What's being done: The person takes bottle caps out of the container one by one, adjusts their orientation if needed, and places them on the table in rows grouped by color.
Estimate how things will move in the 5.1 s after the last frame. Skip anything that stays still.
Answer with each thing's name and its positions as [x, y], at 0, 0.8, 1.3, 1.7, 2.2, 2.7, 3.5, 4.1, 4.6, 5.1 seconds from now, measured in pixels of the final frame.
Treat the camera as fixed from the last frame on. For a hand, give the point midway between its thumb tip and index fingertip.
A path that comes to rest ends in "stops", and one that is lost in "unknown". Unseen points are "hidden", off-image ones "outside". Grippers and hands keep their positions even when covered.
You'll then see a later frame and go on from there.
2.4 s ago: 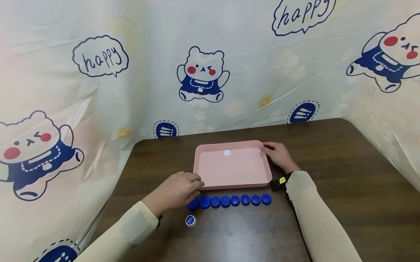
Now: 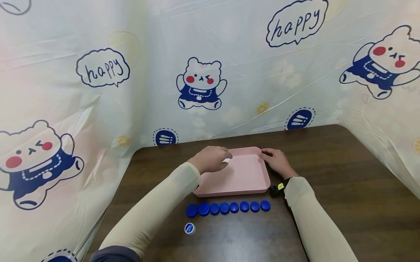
plain white bottle cap: [226, 160] [226, 160] [226, 160] [228, 163] [227, 164] [226, 165] [225, 165] [221, 163] [217, 166] [212, 170]
left hand: [224, 162] [225, 163] [225, 164] [224, 165] [223, 167] [222, 168] [221, 167] [218, 166] [213, 168] [209, 173]

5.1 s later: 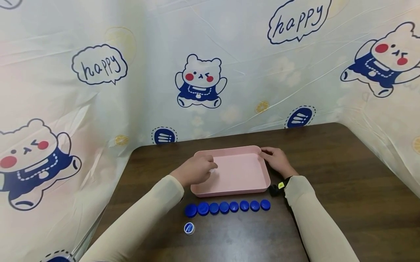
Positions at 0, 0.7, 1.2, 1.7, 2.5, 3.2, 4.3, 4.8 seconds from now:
plain white bottle cap: [212, 170] [207, 177] [204, 183] [205, 186] [203, 194] [202, 202] [202, 215] [202, 220]
left hand: [208, 172] [203, 178] [201, 184] [203, 188] [200, 194] [200, 202] [200, 216] [200, 220]

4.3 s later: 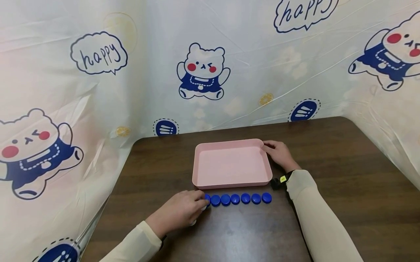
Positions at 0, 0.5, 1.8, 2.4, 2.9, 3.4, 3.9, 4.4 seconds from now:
plain white bottle cap: [203, 207] [203, 213] [203, 220] stops
left hand: [201, 209] [201, 213] [200, 221] [200, 222] [200, 222] [198, 221] [190, 212] unknown

